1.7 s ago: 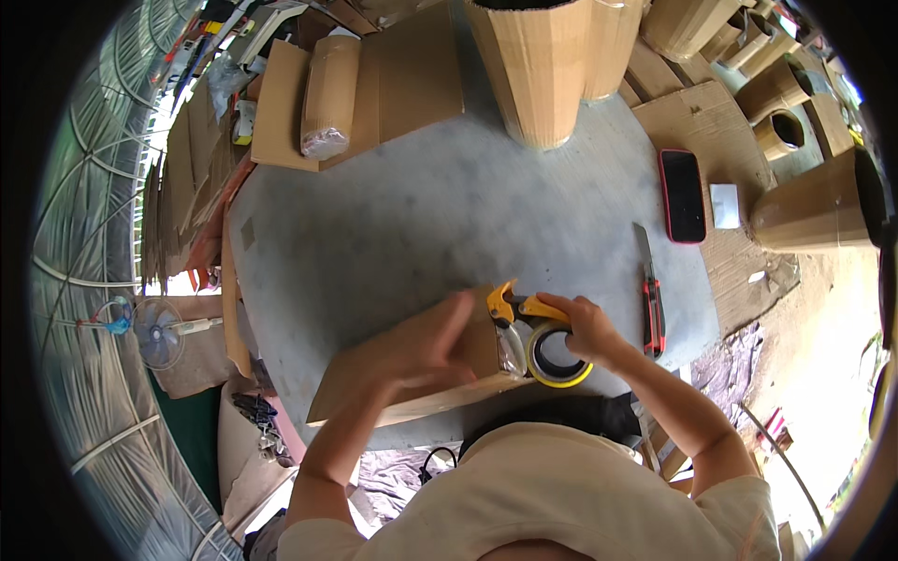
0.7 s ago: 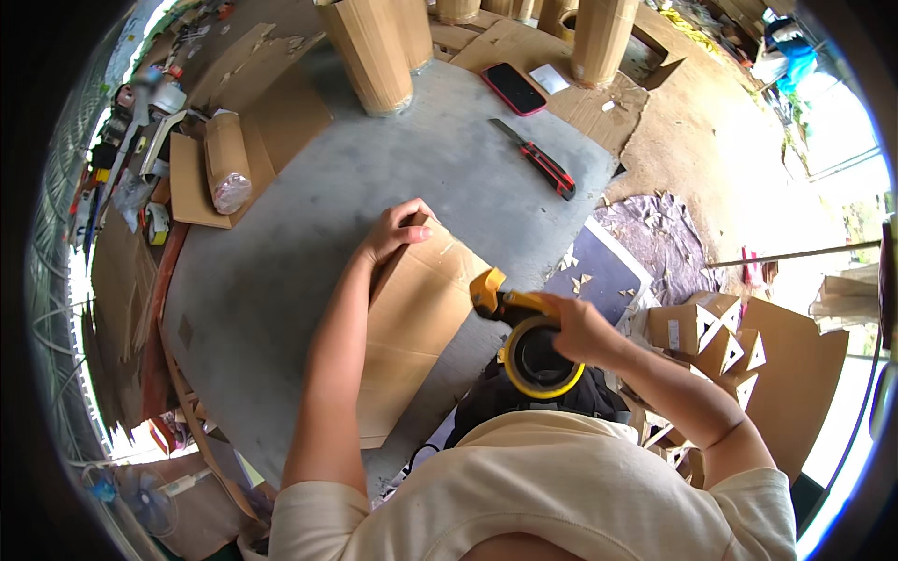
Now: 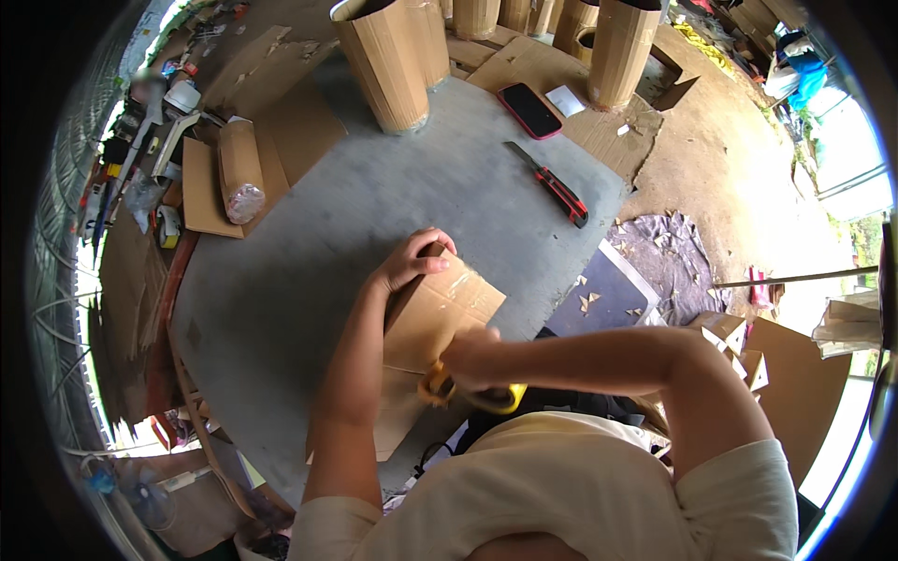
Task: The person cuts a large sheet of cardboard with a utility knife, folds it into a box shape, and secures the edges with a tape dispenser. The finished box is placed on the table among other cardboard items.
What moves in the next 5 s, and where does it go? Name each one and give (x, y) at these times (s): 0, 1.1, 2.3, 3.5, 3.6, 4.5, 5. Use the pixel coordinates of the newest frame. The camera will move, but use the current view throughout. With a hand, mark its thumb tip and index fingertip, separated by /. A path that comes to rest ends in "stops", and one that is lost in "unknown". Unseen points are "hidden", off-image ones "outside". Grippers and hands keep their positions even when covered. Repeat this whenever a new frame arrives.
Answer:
triangular cardboard box: (418, 337) (425, 320) (398, 323) (444, 363) (443, 361) (415, 368) (415, 368)
yellow tape dispenser: (474, 388) (479, 223) (518, 271) (522, 361) (524, 355) (571, 258) (534, 251)
left hand: (442, 268)/(450, 252) (400, 253)/(399, 264) (487, 297)/(453, 241) (485, 249)/(483, 254) (483, 252)/(482, 258) (476, 398)/(472, 363) (469, 312)/(427, 277)
right hand: (470, 376)/(462, 372) (511, 221)/(473, 190) (541, 256)/(499, 243) (537, 352)/(518, 337) (531, 341)/(518, 333) (604, 252)/(563, 218) (575, 267)/(538, 211)

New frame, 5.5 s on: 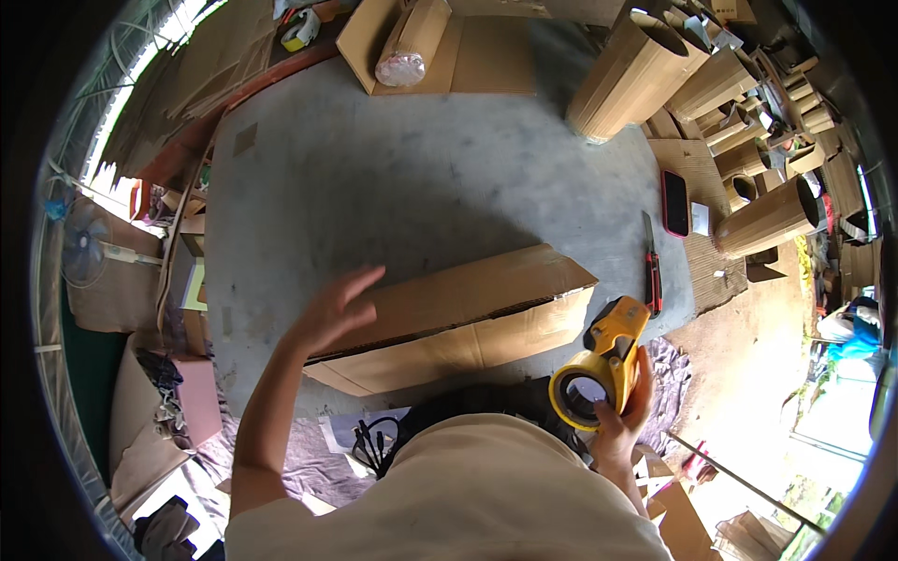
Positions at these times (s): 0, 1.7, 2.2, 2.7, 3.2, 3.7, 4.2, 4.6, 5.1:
triangular cardboard box: (449, 323) (449, 323) (449, 323) (449, 323) (449, 323) (449, 323) (449, 323) (472, 332) (480, 352)
yellow tape dispenser: (600, 365) (694, 388) (696, 390) (662, 360) (615, 343) (585, 369) (568, 362) (567, 358) (561, 365)
right hand: (604, 407)/(639, 349) (686, 426)/(724, 369) (689, 428)/(721, 370) (653, 403)/(689, 342) (601, 378)/(648, 344) (578, 412)/(596, 372) (573, 410)/(577, 363) (570, 397)/(576, 353) (563, 399)/(571, 366)

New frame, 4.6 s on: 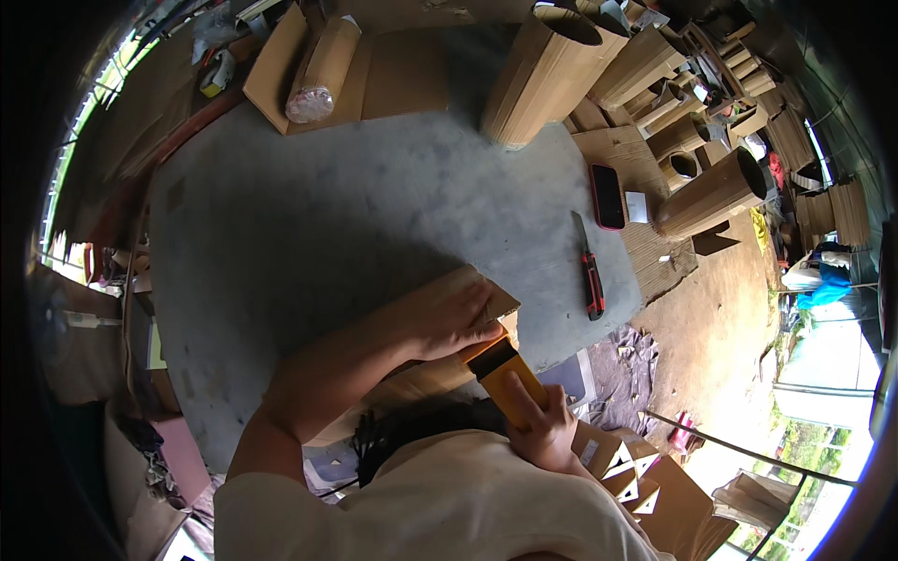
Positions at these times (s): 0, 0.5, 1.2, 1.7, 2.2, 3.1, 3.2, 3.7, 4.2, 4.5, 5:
triangular cardboard box: (407, 365) (423, 384) (372, 293) (370, 317) (401, 344) (332, 275) (351, 304) (364, 314) (298, 254) (294, 253) (309, 277)
yellow tape dispenser: (505, 379) (506, 382) (491, 366) (467, 297) (498, 337) (429, 246) (444, 267) (491, 324) (443, 286) (387, 214) (400, 196)
left hand: (489, 316)/(477, 288) (494, 314)/(459, 292) (428, 188)/(399, 196) (439, 220)/(421, 205) (455, 254)/(422, 242) (376, 184)/(366, 170) (396, 208)/(390, 199) (411, 207)/(394, 206) (323, 147)/(308, 169) (359, 172)/(348, 158) (347, 179)/(334, 168)
right hand: (517, 415)/(511, 375) (514, 413)/(515, 382) (498, 399)/(502, 371) (485, 341)/(479, 300) (509, 370)/(506, 338) (454, 290)/(441, 246) (471, 309)/(457, 269) (510, 353)/(499, 321) (470, 321)/(452, 282) (420, 252)/(396, 212) (364, 219)/(368, 207)

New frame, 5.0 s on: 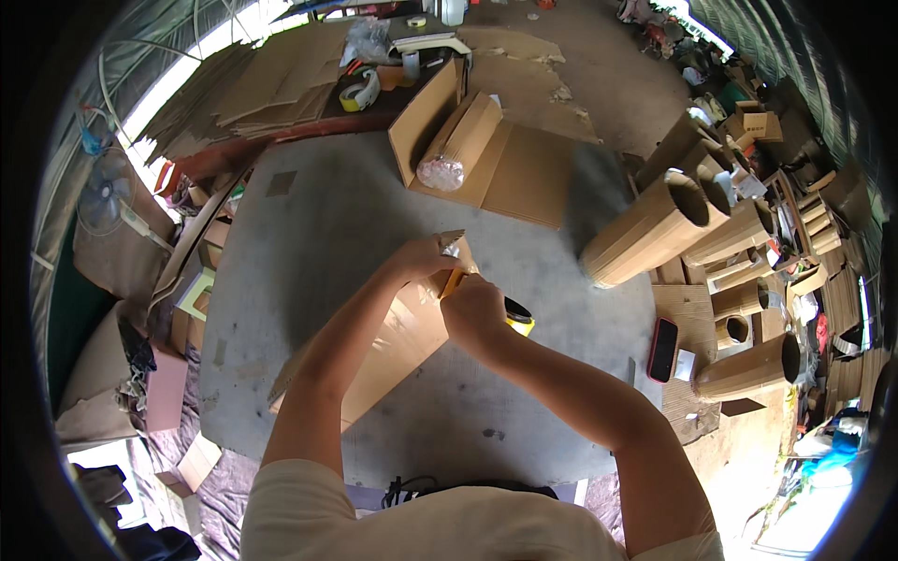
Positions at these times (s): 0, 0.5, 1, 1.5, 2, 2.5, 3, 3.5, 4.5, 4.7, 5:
triangular cardboard box: (390, 334) (458, 451) (443, 443) (454, 444) (464, 446) (458, 454) (473, 443) (471, 402) stops
yellow tape dispenser: (502, 306) (536, 420) (541, 426) (551, 433) (578, 469) (592, 473) (605, 477) (580, 499) (440, 522) (443, 531) (443, 522)
left hand: (458, 266)/(447, 247) (536, 397)/(514, 366) (517, 397)/(500, 357) (523, 397)/(505, 363) (525, 399)/(509, 368) (525, 409)/(512, 368) (510, 421)/(488, 379) (537, 411)/(518, 381) (397, 477)/(405, 474) (379, 436)/(385, 438) (384, 422)/(388, 425)
right hand: (465, 313)/(471, 303) (544, 447)/(546, 436) (553, 451)/(550, 443) (568, 462)/(556, 434) (589, 498)/(584, 466) (536, 446)/(537, 437) (612, 488)/(613, 464) (573, 521)/(601, 500) (444, 552)/(441, 536) (452, 554)/(446, 544) (456, 549)/(444, 535)

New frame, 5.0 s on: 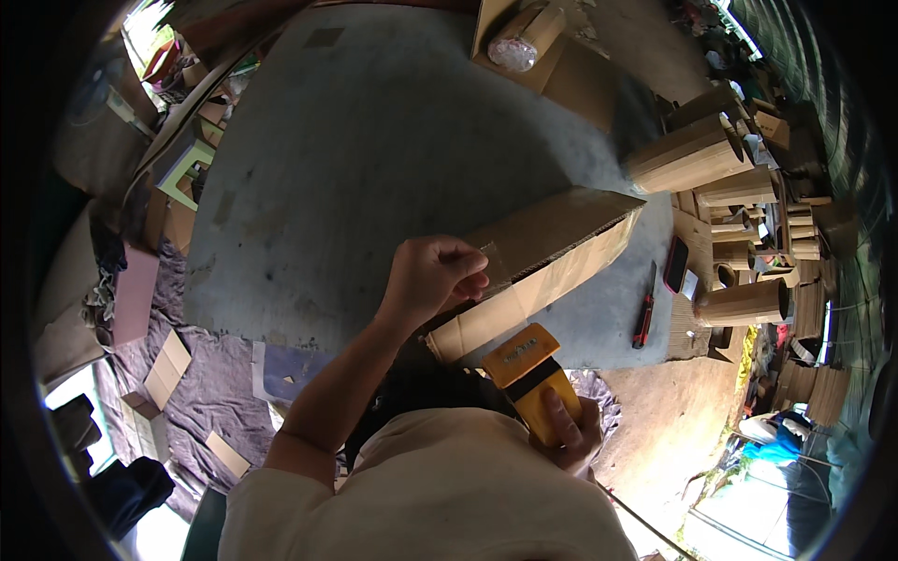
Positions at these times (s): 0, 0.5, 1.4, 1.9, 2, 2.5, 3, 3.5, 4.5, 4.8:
yellow tape dispenser: (535, 384) (533, 381) (534, 380) (530, 378) (530, 374) (506, 350) (509, 370) (497, 350) (621, 306) (634, 273)
left hand: (482, 256)/(482, 263) (449, 206)/(450, 212) (456, 254)/(452, 249) (450, 294)/(459, 242) (465, 339)/(483, 277) (470, 313)/(475, 263) (468, 310)/(467, 266) (478, 314)/(474, 258) (493, 318)/(487, 265) (478, 324)/(459, 279)
right hand: (539, 422)/(550, 395) (542, 422)/(544, 389) (545, 420)/(547, 382) (544, 417)/(546, 382) (546, 414)/(547, 379) (525, 389)/(523, 357) (517, 403)/(520, 367) (484, 372)/(488, 362) (599, 335)/(637, 307) (520, 255)/(551, 262)

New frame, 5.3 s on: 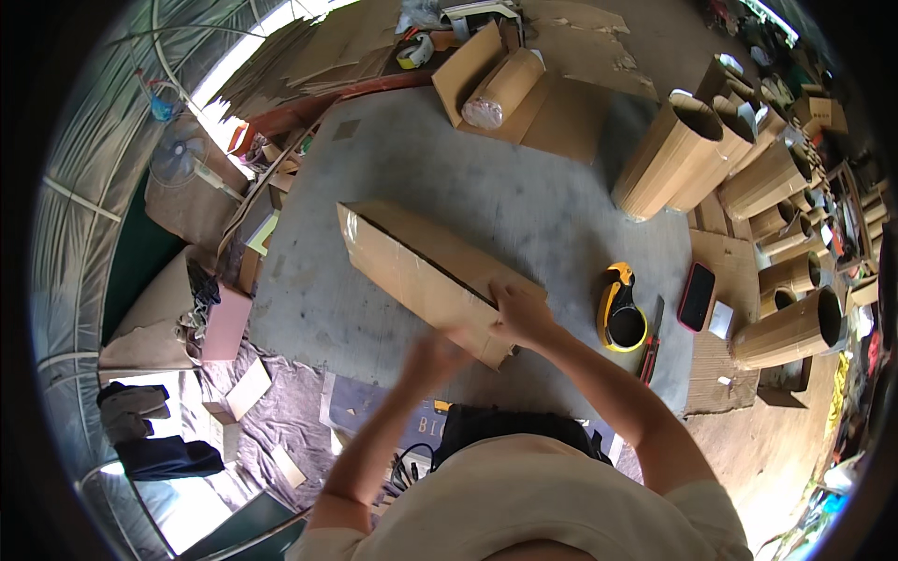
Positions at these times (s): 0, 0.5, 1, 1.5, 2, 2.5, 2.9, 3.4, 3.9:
triangular cardboard box: (438, 278) (456, 290) (464, 317) (451, 337) (476, 333) (480, 332) (500, 329) (515, 332) (511, 335)
red and black utility knife: (652, 348) (652, 348) (645, 366) (538, 354) (524, 340) (527, 340) (525, 346) stops
left hand: (474, 348)/(464, 326) (416, 290)/(393, 277) (464, 310)/(445, 281) (511, 346)/(515, 310) (511, 343)/(517, 303) (503, 342)/(509, 305) (496, 344)/(503, 303) (471, 343)/(458, 311) (476, 344)/(473, 305)
right hand: (496, 328)/(494, 283) (558, 270)/(563, 244) (631, 373)/(654, 366) (529, 382)/(551, 366) (511, 360)/(534, 363) (515, 360)/(539, 366) (508, 368)/(534, 360) (503, 358)/(520, 358) (502, 356)/(520, 360)

